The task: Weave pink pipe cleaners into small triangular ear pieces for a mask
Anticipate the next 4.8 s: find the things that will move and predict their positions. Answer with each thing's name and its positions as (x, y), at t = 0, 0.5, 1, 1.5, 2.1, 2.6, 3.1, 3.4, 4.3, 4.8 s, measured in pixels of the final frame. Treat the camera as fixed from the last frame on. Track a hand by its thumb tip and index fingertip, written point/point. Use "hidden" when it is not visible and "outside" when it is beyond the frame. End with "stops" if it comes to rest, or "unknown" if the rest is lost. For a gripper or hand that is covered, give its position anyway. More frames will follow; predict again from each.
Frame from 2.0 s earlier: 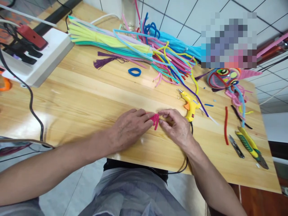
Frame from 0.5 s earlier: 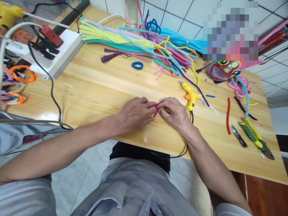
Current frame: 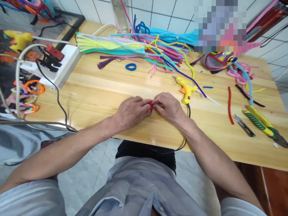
right hand: (156, 104)/(152, 106) (156, 105)/(152, 107) (155, 104)/(150, 103) (157, 101)/(151, 95) (157, 100)/(150, 100) (154, 104)/(151, 104) stops

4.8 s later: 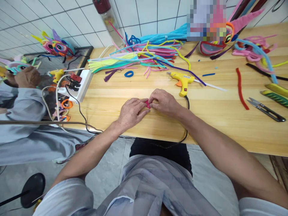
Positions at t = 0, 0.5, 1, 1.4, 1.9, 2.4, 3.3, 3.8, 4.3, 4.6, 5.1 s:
pink pipe cleaner triangle outline: hidden hidden hidden hidden hidden hidden (163, 46) (156, 70) (161, 81) (164, 84) (164, 86)
left hand: (149, 109)/(148, 106) (149, 106)/(148, 106) (150, 104)/(147, 108) (149, 104)/(146, 108) (146, 107)/(147, 103) (145, 104)/(146, 105) (144, 68)/(146, 68) (152, 69)/(152, 80) (157, 75)/(157, 84) (161, 82)/(161, 85) (162, 85)/(162, 87)
right hand: (152, 104)/(149, 105) (153, 103)/(149, 105) (151, 104)/(149, 104) (157, 101)/(149, 100) (157, 100)/(149, 99) (153, 99)/(148, 100) (162, 66)/(161, 69) (167, 57)/(167, 54) (163, 76)/(166, 79) (163, 77)/(166, 81) (163, 79)/(163, 84)

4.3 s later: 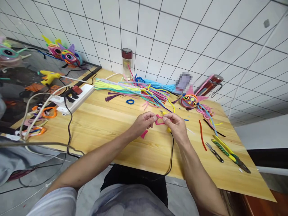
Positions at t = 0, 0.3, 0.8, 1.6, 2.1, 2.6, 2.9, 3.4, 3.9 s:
pink pipe cleaner triangle outline: (160, 120) (161, 123) (160, 124) (161, 126) (160, 120) (160, 120) (161, 117) (165, 122) (164, 122)
left hand: (160, 118)/(156, 121) (161, 122)/(158, 122) (161, 124)/(159, 124) (161, 124)/(158, 128) (158, 119)/(155, 123) (157, 120)/(156, 124) (157, 119)/(155, 123) (161, 124)/(158, 127) (160, 124)/(157, 122)
right hand: (162, 118)/(162, 119) (162, 118)/(162, 120) (161, 119)/(160, 121) (161, 120)/(160, 123) (163, 117)/(164, 117) (166, 116)/(165, 113) (157, 120)/(159, 118) (158, 119)/(160, 121) (159, 119)/(160, 122)

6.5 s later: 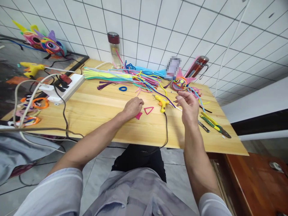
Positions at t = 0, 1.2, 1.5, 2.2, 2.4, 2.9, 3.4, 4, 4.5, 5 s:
woven pink pipe cleaner piece: (139, 116) (140, 117) (137, 109) (155, 116) (152, 113) (144, 98) (149, 100) stops
pink pipe cleaner triangle outline: (148, 110) (148, 109) (154, 105) (165, 115) (168, 112) (153, 100) (150, 101) stops
left hand: (140, 105)/(143, 106) (137, 118)/(137, 116) (136, 111)/(136, 111) (153, 112)/(147, 111) (151, 108)/(146, 107) (145, 95)/(142, 93) (148, 97)/(147, 97) (148, 98)/(148, 98) stops
right hand: (178, 97)/(179, 95) (150, 113)/(149, 114) (155, 108)/(157, 111) (168, 121)/(167, 122) (170, 120)/(169, 121) (156, 105)/(157, 102) (154, 104)/(153, 102) (154, 105)/(153, 102) (153, 104)/(154, 102) (152, 104)/(151, 102)

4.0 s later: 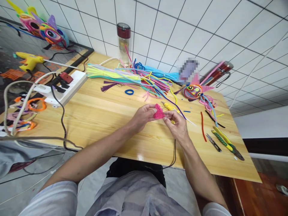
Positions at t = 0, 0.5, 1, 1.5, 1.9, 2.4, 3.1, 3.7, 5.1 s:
woven pink pipe cleaner piece: (158, 112) (157, 112) (158, 112) (158, 113) (158, 113) (155, 114) (156, 118) stops
left hand: (158, 110)/(158, 108) (156, 109)/(156, 108) (156, 109)/(156, 108) (156, 110)/(155, 107) (156, 110)/(155, 108) (153, 112)/(154, 109) (157, 118)/(159, 116) (159, 117)/(156, 118) (158, 116)/(155, 117)

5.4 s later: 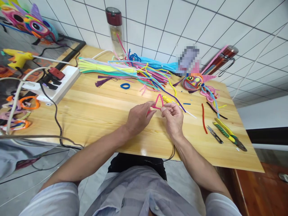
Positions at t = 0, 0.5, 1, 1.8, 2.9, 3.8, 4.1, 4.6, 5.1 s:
pink pipe cleaner triangle outline: (159, 103) (159, 103) (159, 105) (155, 110) (159, 105) stops
left hand: (154, 110)/(154, 105) (153, 108)/(153, 108) (155, 105)/(153, 101) (156, 104)/(153, 102) (161, 109)/(158, 109) (162, 112)/(156, 112) (161, 112)/(156, 112) (161, 112)/(156, 113) (151, 110)/(147, 111)
right hand: (161, 108)/(164, 107) (161, 108)/(164, 106) (162, 107)/(163, 105) (159, 111)/(158, 109) (164, 107)/(165, 105) (167, 107)/(167, 104) (164, 109)/(164, 106) (164, 109)/(161, 109) (161, 109)/(159, 111)

